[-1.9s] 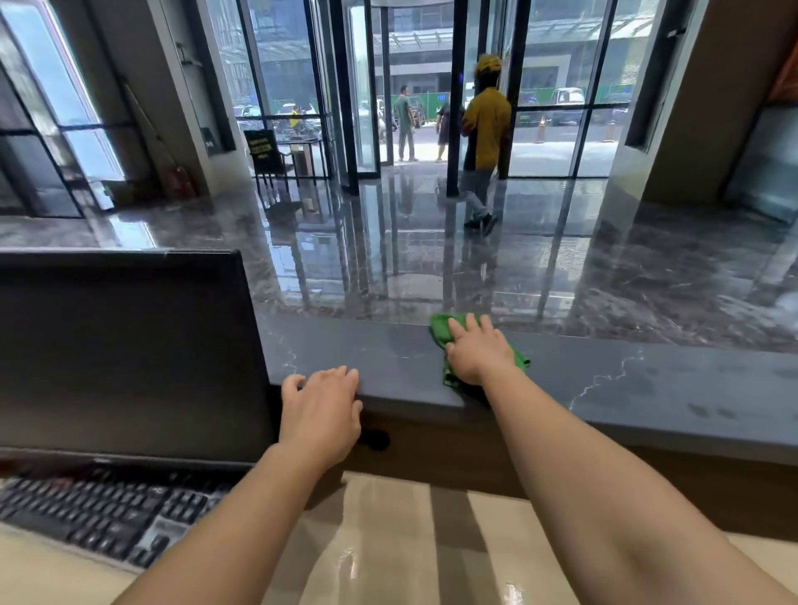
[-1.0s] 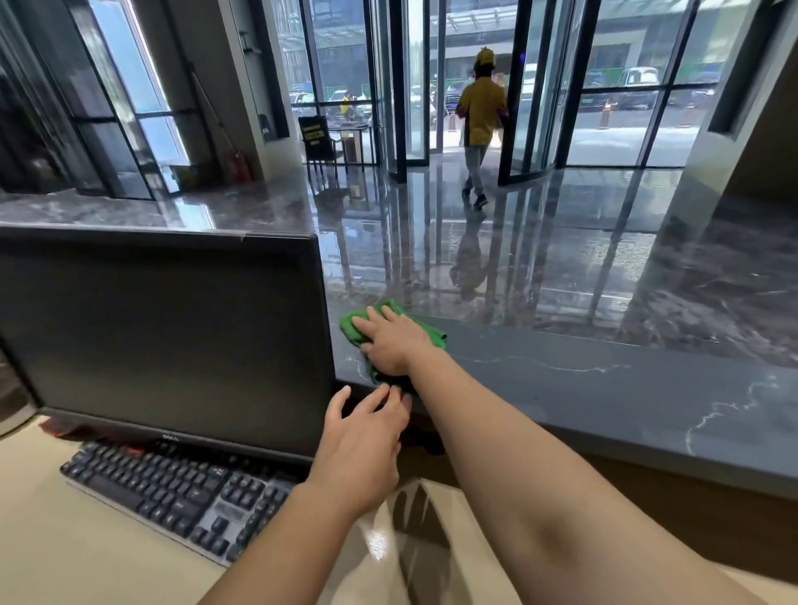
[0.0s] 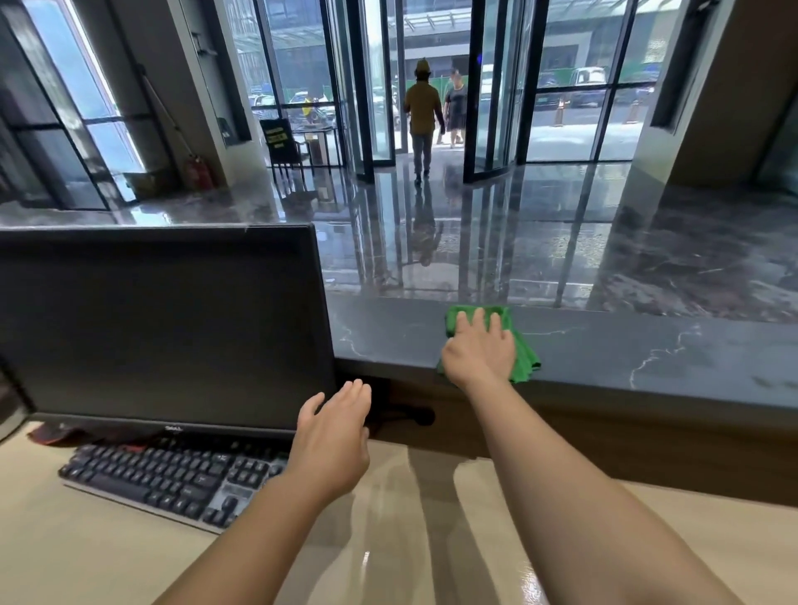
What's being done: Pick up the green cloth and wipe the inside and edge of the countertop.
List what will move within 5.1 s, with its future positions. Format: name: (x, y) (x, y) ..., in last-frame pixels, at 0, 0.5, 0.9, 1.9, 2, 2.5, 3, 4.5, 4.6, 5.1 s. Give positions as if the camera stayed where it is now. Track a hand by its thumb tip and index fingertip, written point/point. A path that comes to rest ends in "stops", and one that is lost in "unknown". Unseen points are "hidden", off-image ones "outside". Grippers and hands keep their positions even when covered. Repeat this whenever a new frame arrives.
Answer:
green cloth: (489, 342) (418, 350) (617, 368) (402, 358) (401, 355) (483, 363) (626, 376) (768, 381) (717, 364) outside
left hand: (363, 414)/(371, 368) (389, 405)/(393, 360) (494, 389)/(502, 356) (364, 412)/(356, 377) (367, 406)/(357, 373) (481, 409)/(486, 382) (634, 427)/(632, 404) (710, 374)/(690, 381) (704, 379)/(688, 381) (685, 380)/(675, 386)
right hand: (456, 336)/(465, 305) (396, 351)/(388, 322) (591, 356)/(583, 325) (379, 378)/(376, 323) (382, 375)/(372, 325) (476, 385)/(465, 336) (625, 399)/(600, 346) (736, 365)/(705, 337) (685, 354)/(658, 328) (795, 327)/(778, 304)

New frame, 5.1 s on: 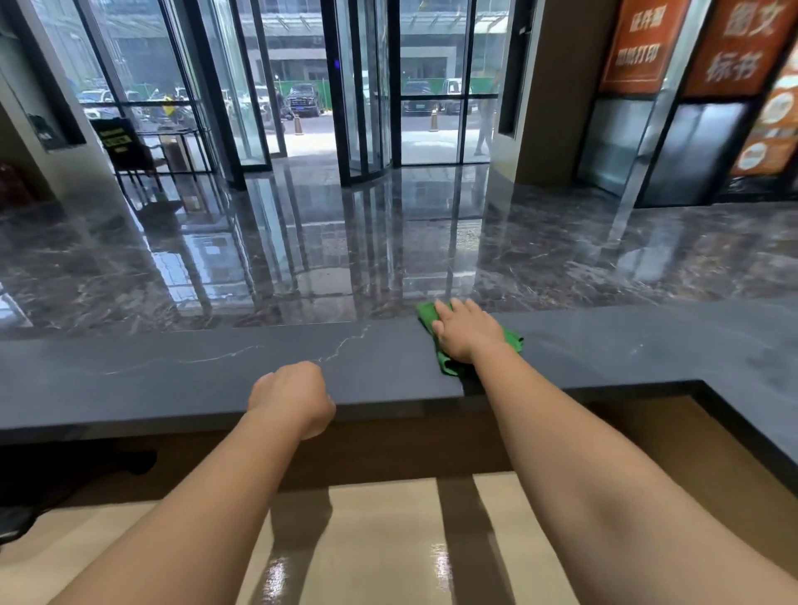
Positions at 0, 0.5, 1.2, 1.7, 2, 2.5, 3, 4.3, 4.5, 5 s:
green cloth: (461, 336) (470, 349) (564, 365) (554, 359) (580, 346) (561, 329) (577, 331) (433, 381) (448, 376) (628, 356)
left hand: (318, 388)/(315, 395) (324, 390)/(315, 397) (343, 381)/(344, 390) (498, 374)/(488, 364) (522, 369)/(516, 379) (524, 371)/(508, 362) (525, 372)/(511, 359) (370, 449)/(390, 407) (419, 445)/(433, 404) (685, 396)/(688, 367)
right hand: (438, 319)/(439, 298) (435, 335)/(442, 306) (538, 347)/(536, 322) (519, 351)/(522, 320) (558, 335)/(547, 309) (537, 319)/(530, 292) (560, 318)/(548, 296) (410, 409)/(398, 343) (447, 404)/(419, 344) (645, 389)/(623, 362)

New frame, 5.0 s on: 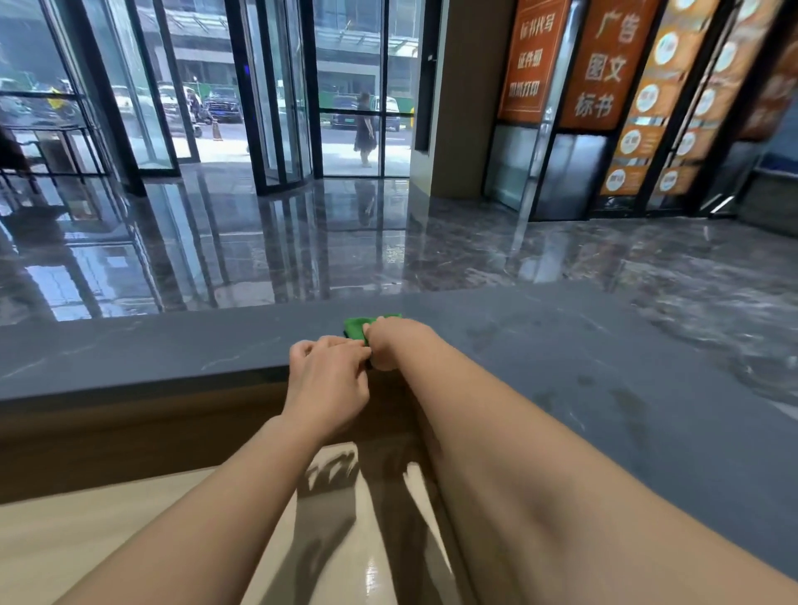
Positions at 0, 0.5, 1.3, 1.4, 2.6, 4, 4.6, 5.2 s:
green cloth: (368, 332) (453, 340) (455, 337) (454, 335) (518, 286) (608, 301) (578, 349) (641, 340)
left hand: (362, 356)/(378, 334) (441, 362)/(451, 349) (451, 356)/(459, 365) (456, 352)/(464, 360) (513, 351)/(492, 350) (504, 361)/(483, 352) (512, 357)/(488, 339) (613, 464)/(530, 423)
right hand: (373, 358)/(371, 339) (468, 367)/(454, 345) (465, 365)/(448, 330) (460, 367)/(446, 329) (523, 289)/(513, 274) (609, 308)/(597, 288) (557, 352)/(545, 322) (632, 344)/(620, 319)

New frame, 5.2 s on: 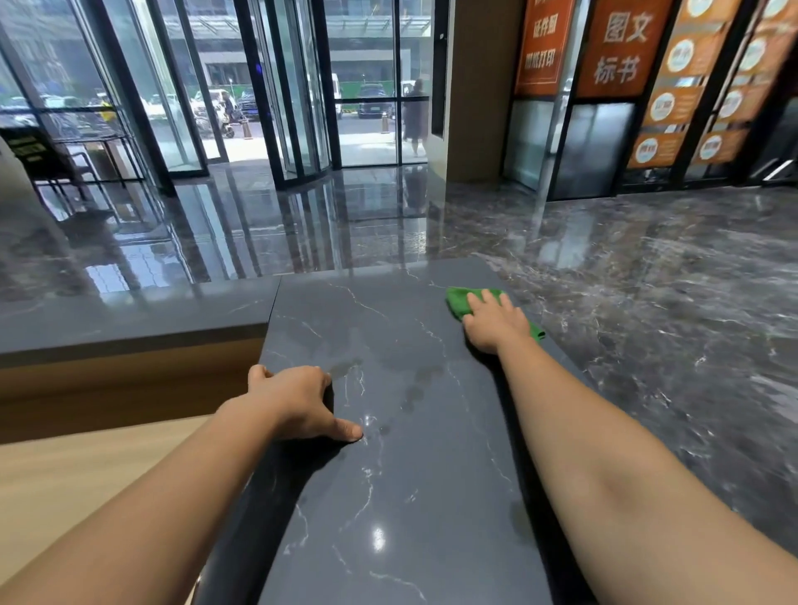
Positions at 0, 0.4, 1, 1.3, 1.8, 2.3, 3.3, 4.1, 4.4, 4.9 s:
green cloth: (486, 312) (511, 331) (439, 357) (545, 345) (492, 383) (473, 385) (438, 430) (614, 440) (475, 474) (617, 467)
left hand: (368, 423)/(328, 387) (369, 422)/(329, 387) (370, 430)/(327, 376) (368, 431)/(325, 377) (367, 424)/(328, 384) (368, 433)/(324, 383) (384, 501)/(361, 437) (378, 510)/(368, 435) (380, 510)/(367, 443) (377, 507)/(363, 456)
right hand: (470, 315)/(473, 292) (485, 328)/(492, 304) (426, 363)/(420, 330) (541, 356)/(537, 325) (456, 385)/(469, 347) (450, 392)/(450, 354) (409, 443)/(415, 388) (588, 449)/(591, 396) (436, 478)/(458, 414) (595, 467)/(587, 417)

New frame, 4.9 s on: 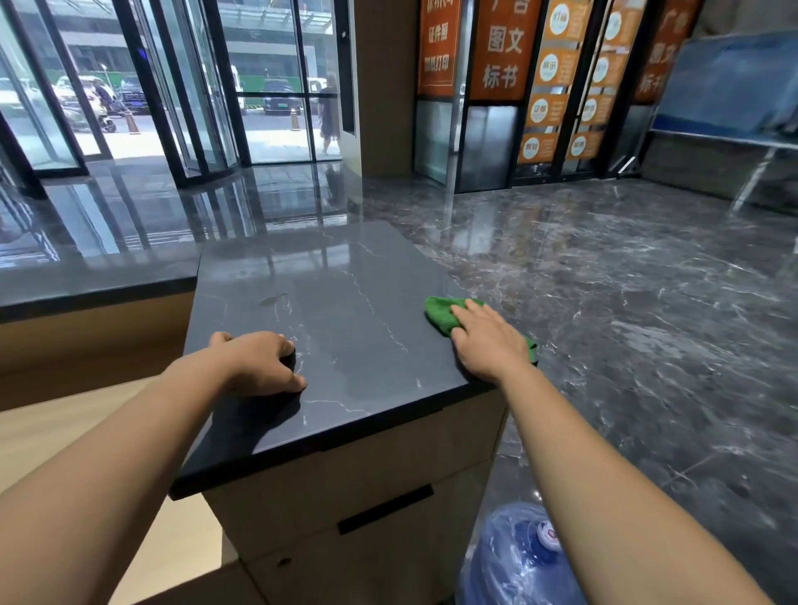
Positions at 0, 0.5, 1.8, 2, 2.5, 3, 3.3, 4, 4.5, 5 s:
green cloth: (471, 327) (450, 352) (394, 282) (363, 264) (224, 277) (282, 262) (330, 256) (196, 306) (339, 273) (254, 308)
left hand: (307, 372)/(294, 350) (307, 371)/(296, 341) (276, 310)/(274, 299) (225, 297)/(215, 277) (155, 290)/(186, 308) (133, 295)/(170, 319) (197, 341)/(213, 326) (196, 371)/(206, 341) (196, 368)/(204, 336) (181, 415)/(191, 378)
right hand: (456, 326)/(453, 302) (420, 351)/(433, 319) (373, 282)/(383, 260) (346, 266)/(352, 246) (195, 281)/(197, 258) (274, 264)/(266, 248) (322, 259)/(320, 245) (177, 311)/(171, 291) (331, 275)/(334, 258) (225, 311)/(240, 282)

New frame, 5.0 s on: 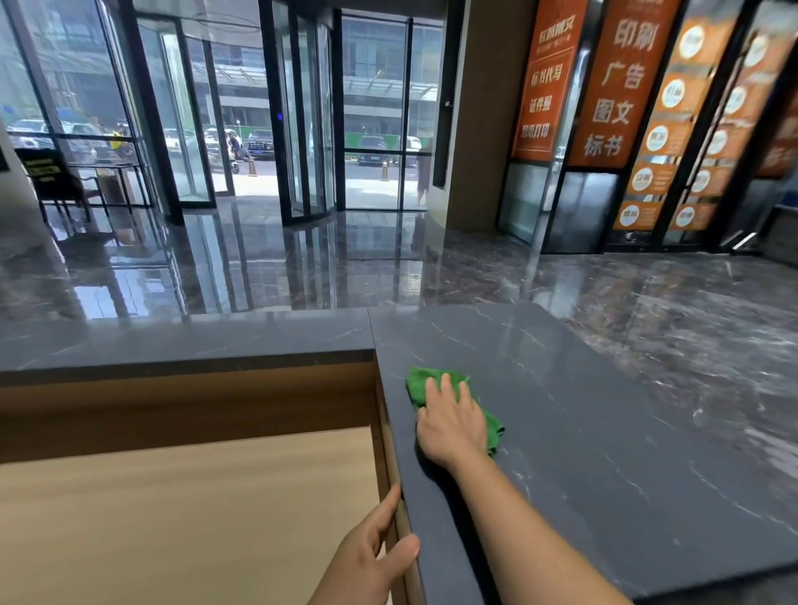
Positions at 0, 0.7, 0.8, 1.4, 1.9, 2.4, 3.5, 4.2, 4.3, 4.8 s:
green cloth: (450, 403) (528, 399) (536, 399) (411, 462) (572, 434) (473, 479) (542, 536) (583, 549) (557, 558) (381, 489)
left hand: (428, 544)/(408, 483) (418, 538)/(405, 479) (417, 537)/(404, 480) (411, 600)/(418, 543) outside/(413, 517) outside/(430, 526) (403, 583)/(426, 585) (396, 578)/(405, 565) (392, 568)/(402, 559) (309, 432)/(328, 444)
right hand: (425, 403)/(433, 371) (522, 405)/(517, 377) (529, 406)/(526, 378) (383, 470)/(389, 423) (571, 439)/(560, 405) (443, 482)/(457, 433) (503, 531)/(523, 481) (558, 558)/(556, 512) (525, 572)/(529, 516) (359, 488)/(352, 464)

